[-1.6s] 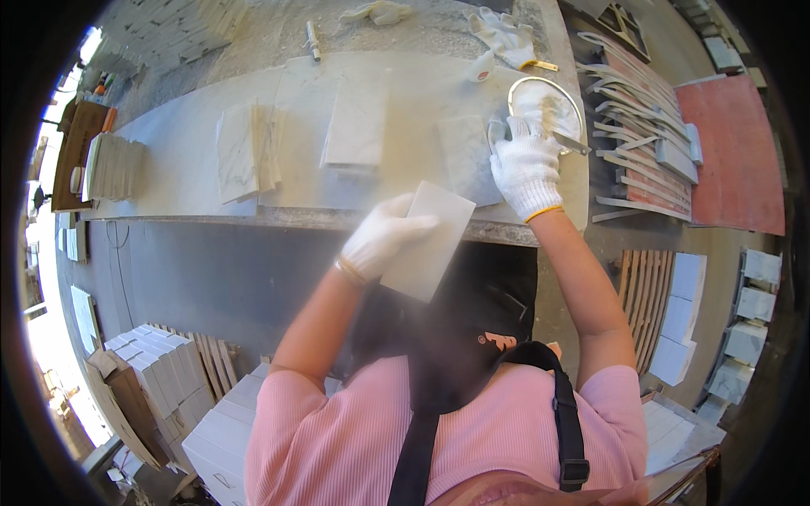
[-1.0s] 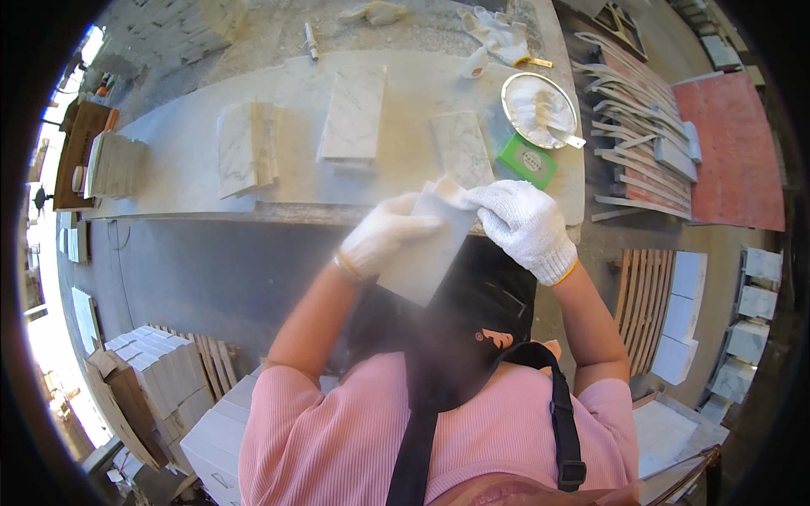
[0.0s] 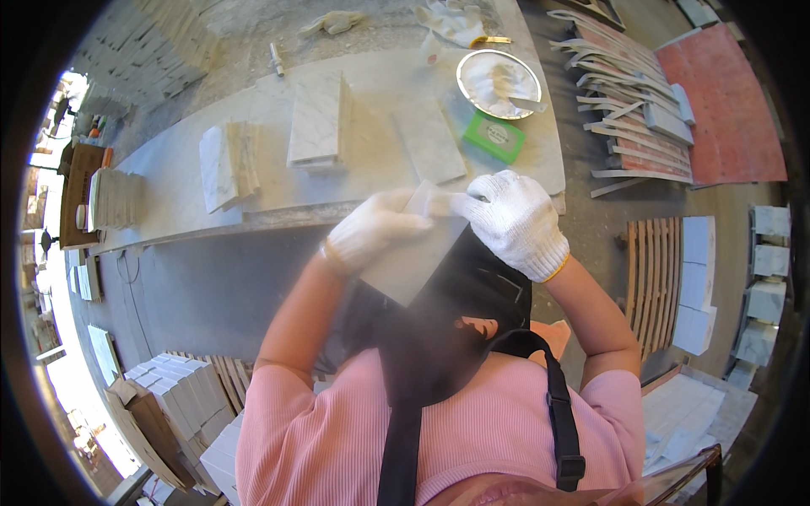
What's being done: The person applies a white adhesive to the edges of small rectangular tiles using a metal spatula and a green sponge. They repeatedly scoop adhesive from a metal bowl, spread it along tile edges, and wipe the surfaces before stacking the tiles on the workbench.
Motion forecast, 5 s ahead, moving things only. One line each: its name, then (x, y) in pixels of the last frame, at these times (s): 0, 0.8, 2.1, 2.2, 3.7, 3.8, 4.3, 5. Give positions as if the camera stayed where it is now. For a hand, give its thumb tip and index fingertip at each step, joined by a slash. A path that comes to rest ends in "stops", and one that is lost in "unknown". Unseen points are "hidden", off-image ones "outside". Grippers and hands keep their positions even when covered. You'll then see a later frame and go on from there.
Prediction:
plain white marble tile: (415, 248) (400, 231) (425, 184) (430, 186) (231, 150) (236, 146) (315, 114) (317, 119)
small grey sanding block: (439, 204) (440, 90) (445, 95) stops
left hand: (432, 227)/(443, 208) (403, 208)/(416, 190) (379, 162)/(400, 154) (386, 159)/(409, 153) (210, 131)/(211, 116) (217, 125)/(218, 111) (289, 94)/(282, 81) (399, 168)/(409, 166)
right hand: (477, 214)/(458, 202) (447, 105)/(453, 94) (463, 225)/(482, 171) (479, 215)/(487, 173) (498, 209)/(491, 189) (495, 208)/(488, 188) (494, 212)/(488, 190) (459, 173)/(468, 150)

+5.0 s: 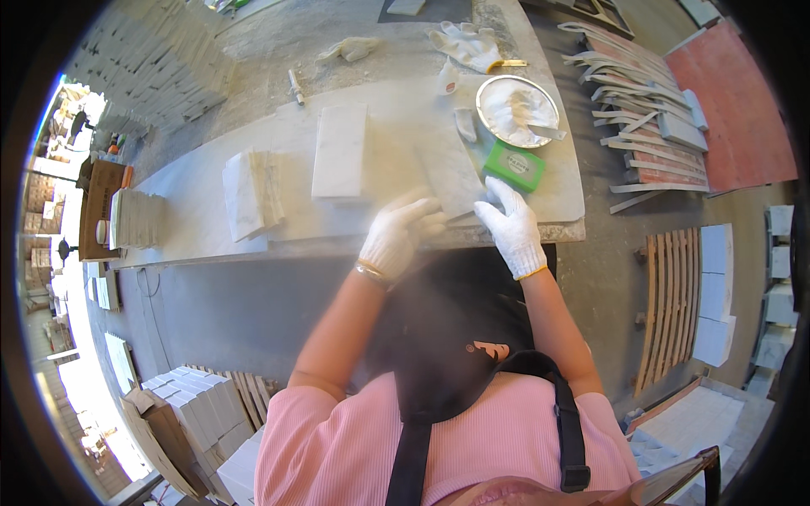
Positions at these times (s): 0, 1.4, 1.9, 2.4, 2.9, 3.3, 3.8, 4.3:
grey-veined marble tile: (452, 178) (495, 253) (493, 243) (484, 233) (487, 224) (484, 194) (488, 158) (491, 148)
left hand: (422, 199)/(431, 195) (466, 226)/(478, 230) (464, 209)/(486, 207) (456, 202)/(474, 196) (474, 199)/(479, 201) (476, 173)/(474, 176) (486, 141)/(480, 149) (493, 136)/(485, 141)
right hand: (480, 202)/(488, 178) (511, 264)/(501, 237) (509, 247)/(505, 222) (471, 289)/(495, 222) (558, 226)/(581, 189) (551, 138)/(564, 119) (557, 134)/(554, 125) (550, 128)/(544, 123)

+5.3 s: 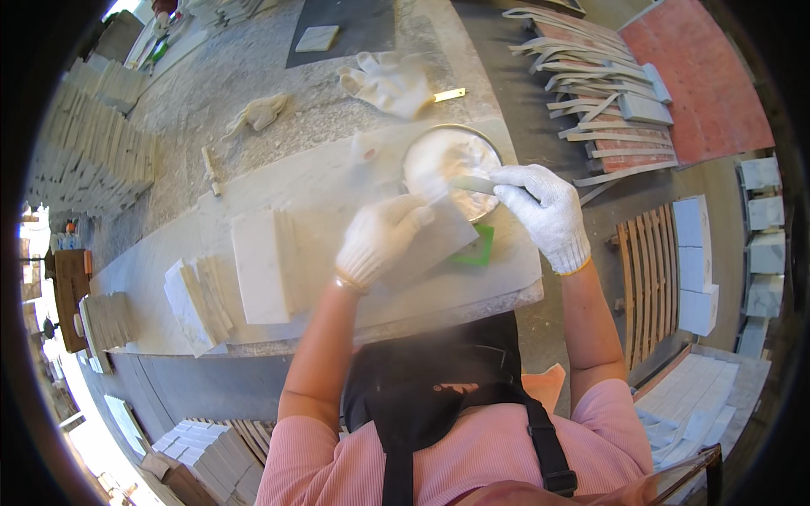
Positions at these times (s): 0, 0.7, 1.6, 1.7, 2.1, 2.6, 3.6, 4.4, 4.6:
grey-veined marble tile: (428, 242) (427, 242) (424, 243) (419, 244) (425, 239) (426, 240) (427, 240) (401, 240) (397, 246)
flat metal spatula blade: (477, 185) (487, 189) (490, 174) (491, 172) stops
small white glue bottle: (363, 149) (363, 149) (367, 129) (390, 132) (506, 196) (499, 201) (498, 198) (358, 132) (357, 137)
left hand: (426, 214)/(420, 208) (423, 213)/(420, 209) (419, 213)/(417, 209) (417, 213)/(411, 203) (420, 208)/(416, 203) (427, 210)/(422, 206) (428, 210)/(422, 204) (404, 203)/(398, 196) (399, 207)/(395, 205)
right hand: (501, 192)/(494, 174) (512, 192)/(504, 178) (365, 143)/(363, 126) (374, 142)/(378, 126) (491, 205)/(488, 171) (497, 216)/(491, 184) (492, 213)/(488, 183) (361, 146)/(356, 113) (338, 158)/(327, 140)

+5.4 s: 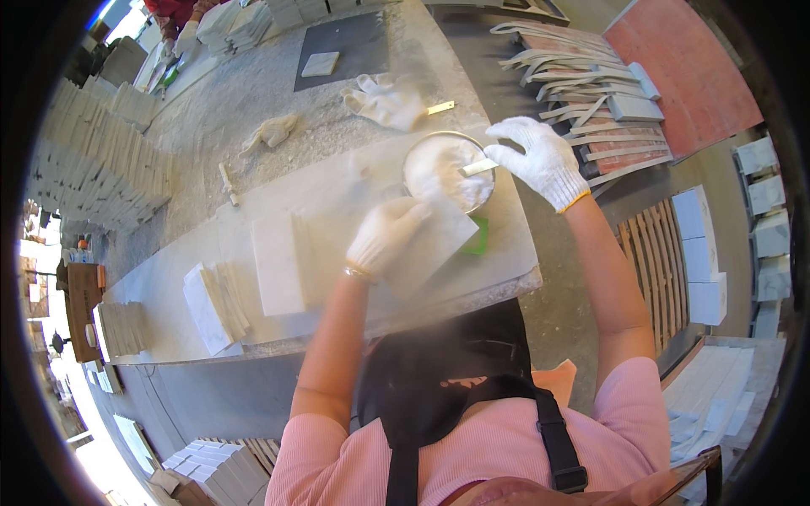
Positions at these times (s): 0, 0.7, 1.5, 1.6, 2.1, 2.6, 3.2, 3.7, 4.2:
flat metal spatula blade: (480, 166) (472, 174) (464, 175) (466, 170) (473, 168) (473, 181) hidden hidden (478, 161)
small white glue bottle: (358, 164) (358, 164) (358, 164) (358, 164) (358, 164) (358, 164) (407, 130) (411, 139) (490, 194)
right hand: (489, 149)/(490, 130) (485, 171)/(482, 163) (489, 177)/(482, 163) (491, 175)/(484, 160) (499, 171)/(494, 159) (501, 176)/(494, 168) (401, 146)/(394, 119) (411, 160)/(406, 142) (494, 206)/(487, 185)

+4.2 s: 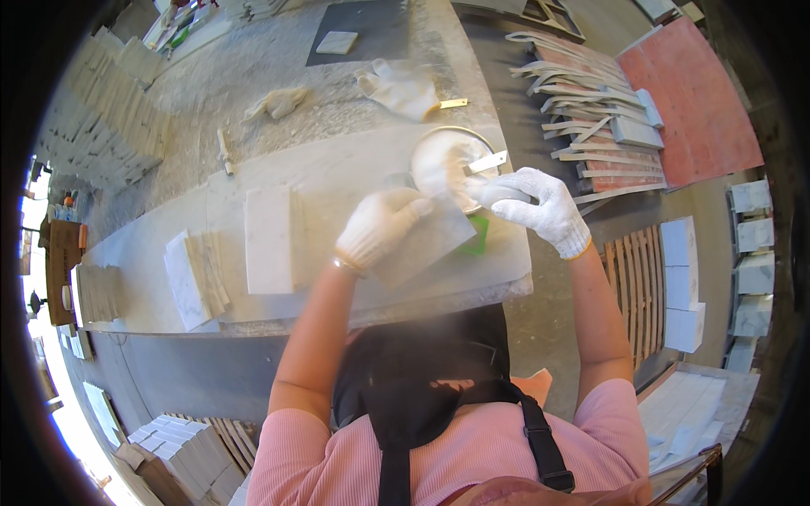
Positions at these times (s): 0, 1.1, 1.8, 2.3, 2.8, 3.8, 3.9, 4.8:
grey-veined marble tile: (425, 240) (432, 239) (429, 243) (419, 242) (407, 208) (352, 283) (354, 285) (502, 264)
flat metal spatula blade: (487, 162) (487, 162) (487, 162) (487, 162) (454, 192) (392, 249) (399, 246) (528, 294)
small white glue bottle: (497, 195) (504, 196) (452, 139) (372, 143) (364, 147) stops
left hand: (426, 207)/(420, 206) (435, 210)/(431, 209) (433, 210)/(426, 209) (420, 208)/(417, 212) (403, 191)/(425, 195) (354, 243)/(359, 250) (353, 245)/(356, 257) (514, 260)/(522, 252)
right hand: (498, 208)/(493, 186) (505, 207)/(495, 188) (448, 155)/(445, 129) (376, 149)/(369, 135) (471, 164)/(474, 159) (408, 247)/(410, 238) (411, 247)/(411, 238) (530, 300)/(524, 294)

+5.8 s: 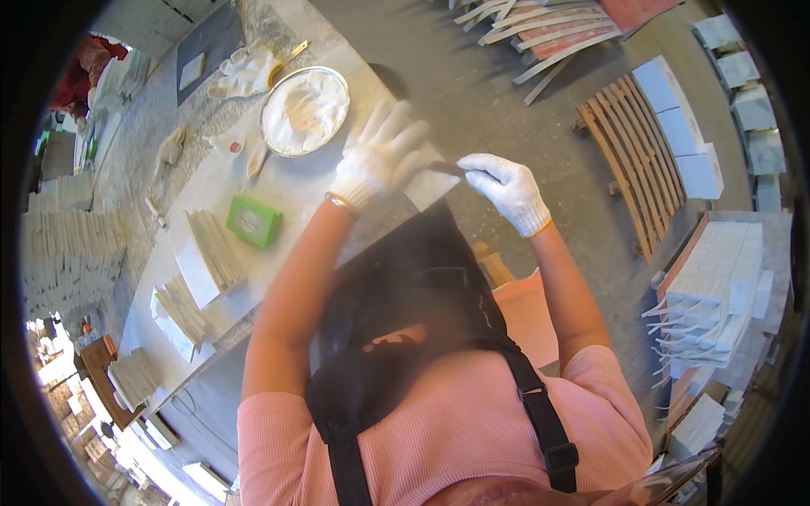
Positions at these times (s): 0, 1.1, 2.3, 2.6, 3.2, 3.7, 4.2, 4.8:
grey-veined marble tile: (415, 171) (415, 171) (403, 170) (397, 173) (381, 179) stops
flat metal spatula blade: (448, 168) (440, 164) (480, 167) (439, 151) (414, 154) (415, 155) (411, 156) (405, 154)
left hand: (421, 157)/(422, 125) (415, 151)/(418, 125) (399, 161)/(390, 138) (400, 190)/(380, 148) (392, 214)/(383, 158) stops
right hand: (470, 176)/(463, 162) (465, 176)/(454, 161) (491, 188)/(490, 167) (463, 168)/(457, 153) (440, 160)/(433, 148) (441, 162)/(435, 152) (437, 163)/(428, 153) (433, 163)/(419, 151)

